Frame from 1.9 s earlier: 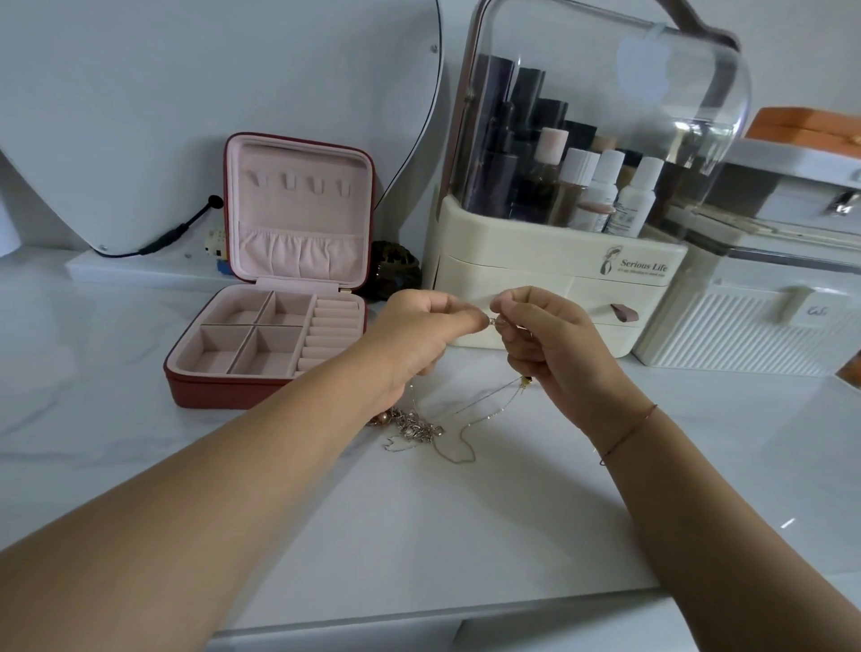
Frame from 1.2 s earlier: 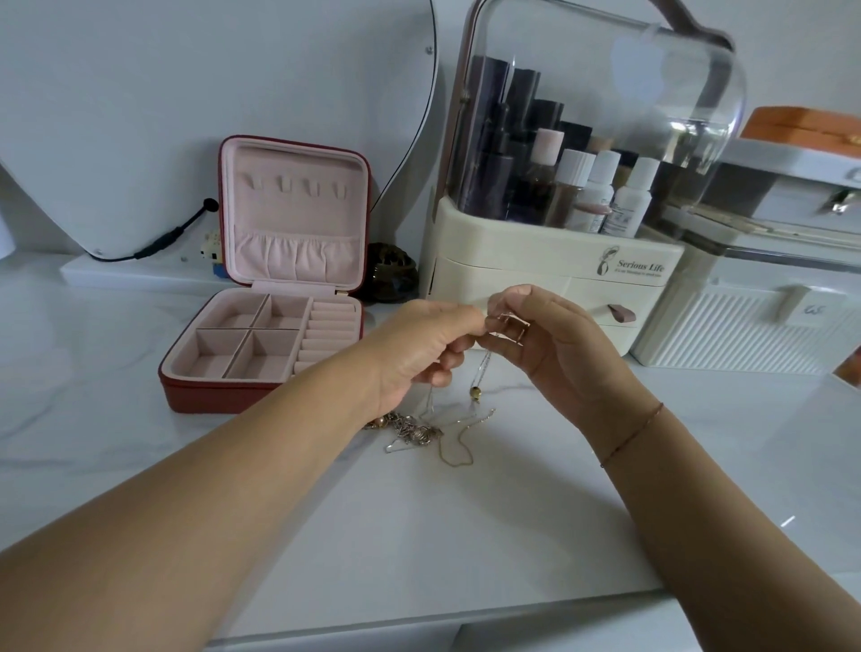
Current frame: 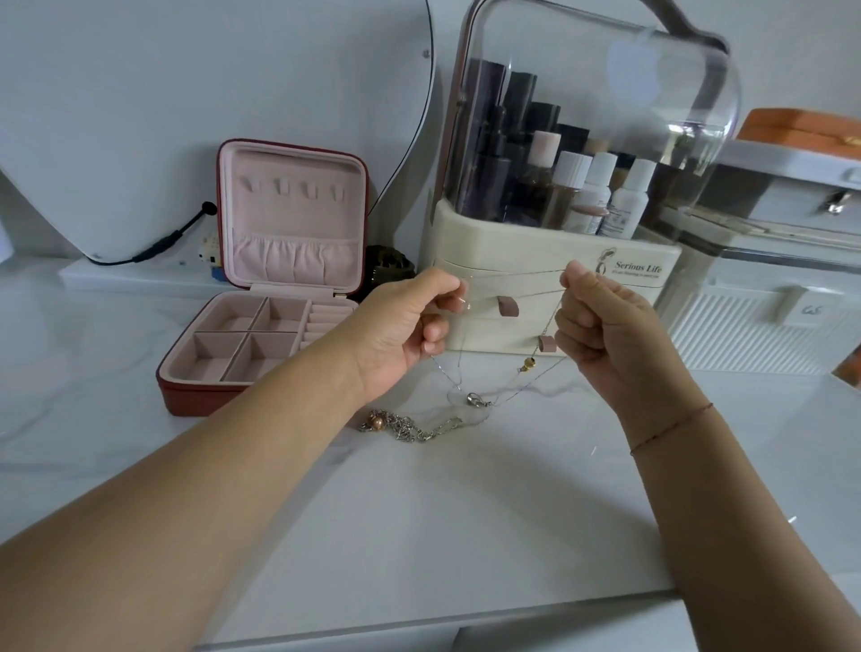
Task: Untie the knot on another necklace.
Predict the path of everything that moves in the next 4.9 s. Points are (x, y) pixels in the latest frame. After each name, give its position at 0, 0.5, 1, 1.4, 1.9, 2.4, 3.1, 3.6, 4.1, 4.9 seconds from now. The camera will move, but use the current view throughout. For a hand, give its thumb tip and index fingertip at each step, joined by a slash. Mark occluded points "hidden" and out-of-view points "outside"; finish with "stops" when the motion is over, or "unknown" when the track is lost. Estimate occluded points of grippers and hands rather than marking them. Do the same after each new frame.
tangled thin necklaces with pendants: (500, 352) (502, 341) (501, 330) (500, 332) (487, 343) (488, 349) (482, 352) (478, 354) (469, 370) (457, 353)
left hand: (460, 285)/(464, 295) (456, 284)/(459, 297) (454, 281)/(458, 290) (451, 271)/(461, 277) (446, 267)/(458, 278) (439, 267)/(451, 276) (441, 269)/(454, 281) (443, 268)/(456, 280) (463, 279)/(472, 289) (470, 264)/(482, 273)
right hand: (569, 266)/(565, 285) (580, 264)/(570, 281) (583, 264)/(568, 271) (579, 265)/(564, 282) (550, 289)/(542, 313) (541, 301)/(542, 319) (538, 303)/(536, 318) (521, 328)/(510, 326) (498, 343)/(492, 342) (451, 377)/(452, 390)

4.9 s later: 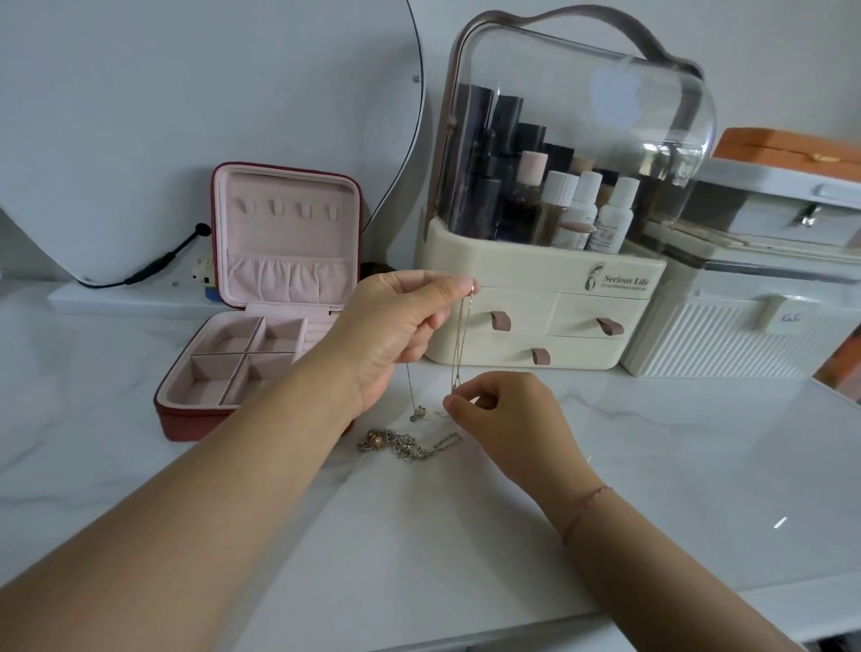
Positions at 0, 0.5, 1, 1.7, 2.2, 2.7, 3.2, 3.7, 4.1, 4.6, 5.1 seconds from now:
tangled thin necklaces with pendants: (455, 370) (452, 367) (466, 365) (486, 394) (490, 395) (501, 384) (491, 397) (500, 356) (519, 324) (486, 327) (464, 342)
left hand: (465, 283)/(478, 292) (465, 278)/(478, 289) (442, 274)/(439, 291) (439, 274)/(441, 291) (448, 295)/(451, 312) (461, 320)/(457, 327) (478, 308)/(475, 316) (569, 226)/(557, 238) (557, 176)/(546, 181) (397, 235)/(379, 237) (348, 307)/(343, 319)
right hand: (449, 393)/(450, 405) (443, 389)/(442, 406) (499, 332)/(482, 344) (535, 327)/(513, 335) (562, 316)/(548, 324) (581, 321)/(569, 327) (549, 348)/(547, 372) (536, 357)/(520, 333) (503, 354)/(491, 354) (533, 329)/(527, 340) (529, 307)/(520, 319)

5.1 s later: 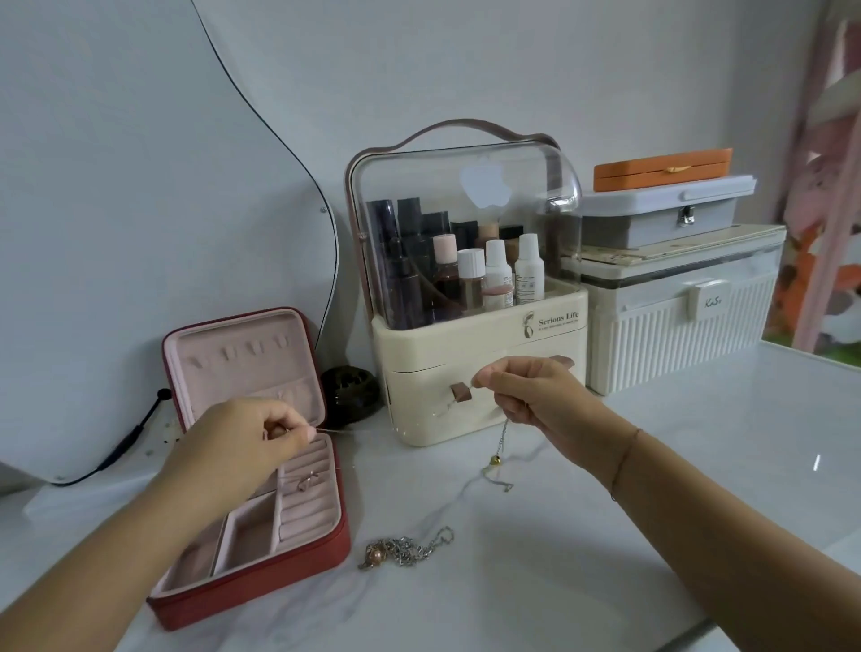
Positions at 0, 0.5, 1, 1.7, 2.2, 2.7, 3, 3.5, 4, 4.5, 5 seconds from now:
tangled thin necklaces with pendants: (430, 428) (442, 421) (443, 426) (444, 448) (441, 453) (446, 454) (440, 453) (443, 448) (452, 446) (441, 456) (447, 456)
left hand: (315, 431)/(312, 446) (441, 410)/(441, 401) (421, 413)/(433, 414) (415, 403)/(429, 418) (422, 406)/(433, 418) (433, 410)/(440, 422) (423, 398)/(433, 406) (424, 400)/(431, 405) (429, 404)/(429, 403) (424, 399)/(425, 401) (437, 407)/(437, 413)
right hand: (479, 375)/(475, 388) (435, 374)/(440, 385) (450, 391)/(457, 403) (436, 414)/(438, 417) (436, 416)/(435, 420) (442, 425)/(444, 431) (434, 416)/(442, 424) (432, 424)/(428, 431) (437, 410)/(438, 413) (432, 414)/(436, 422) (436, 415)/(442, 426)

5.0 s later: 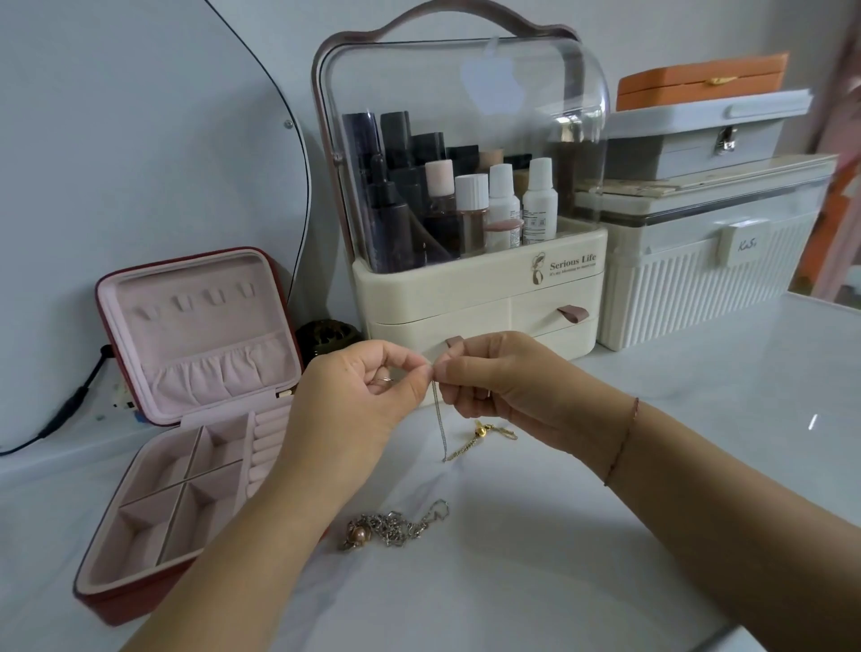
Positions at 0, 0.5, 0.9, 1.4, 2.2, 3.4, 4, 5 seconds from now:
tangled thin necklaces with pendants: (443, 422) (439, 419) (442, 422) (459, 409) (449, 422) (438, 422) (439, 422) (445, 410)
left hand: (431, 365)/(430, 372) (430, 361)/(433, 361) (433, 365)/(437, 365) (418, 356)/(426, 360) (429, 362)/(425, 370) (426, 359)/(414, 367) (426, 359)/(420, 366) (405, 354)/(406, 356)
right hand: (429, 374)/(436, 387) (430, 374)/(443, 381) (432, 374)/(445, 374) (434, 368)/(434, 372) (432, 372)/(437, 379) (434, 370)/(432, 379) (431, 371)/(438, 381) (441, 373)/(467, 378)

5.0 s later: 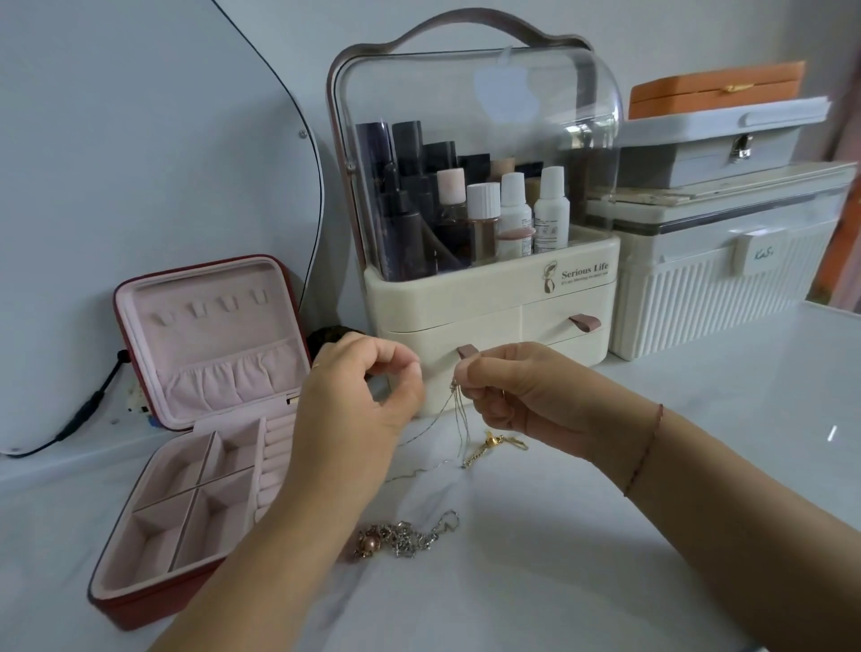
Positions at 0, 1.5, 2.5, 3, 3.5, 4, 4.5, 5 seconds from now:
tangled thin necklaces with pendants: (456, 419) (453, 430) (447, 436) (440, 432) (443, 432) (440, 429) (439, 428) (423, 404)
left hand: (416, 362)/(417, 365) (458, 367)/(455, 377) (440, 384)/(441, 402) (440, 374)/(429, 411) (440, 375)/(448, 389) (429, 370)/(438, 376) (430, 369)/(430, 375) (427, 375)/(416, 393)
right hand: (452, 382)/(478, 387) (446, 379)/(451, 392) (440, 390)/(438, 393) (438, 394)/(432, 401) (438, 388)/(440, 397) (425, 397)/(433, 408) (429, 383)/(435, 395) (468, 358)/(470, 363)

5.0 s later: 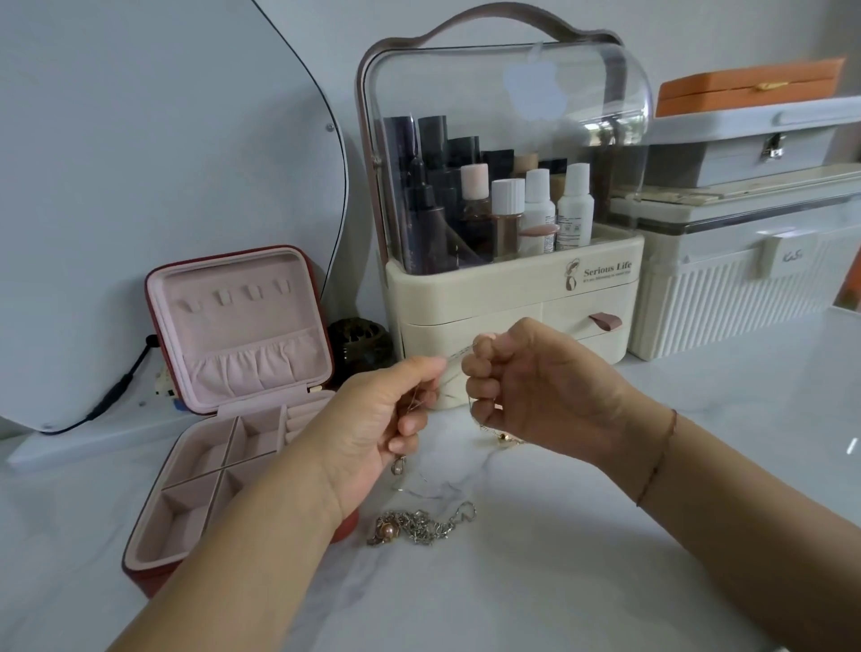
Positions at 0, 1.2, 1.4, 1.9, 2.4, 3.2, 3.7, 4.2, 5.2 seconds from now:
tangled thin necklaces with pendants: (444, 397) (423, 333) (425, 326) (425, 328) (418, 328) (400, 353) (403, 356) (401, 429) (412, 426)
left hand: (450, 368)/(438, 386) (374, 334)/(359, 347) (347, 325)/(339, 338) (340, 320)/(326, 340) (317, 311)/(297, 331) (281, 300)/(263, 313) (291, 304)/(293, 310) (377, 298)/(384, 297) (352, 376)/(360, 382)
right hand: (490, 353)/(492, 357) (547, 286)/(548, 297) (556, 288)/(544, 287) (548, 285)/(518, 259) (528, 311)/(512, 301) (495, 376)/(495, 372) (490, 377)/(498, 388) (453, 452)/(448, 446) (438, 390)/(456, 409)

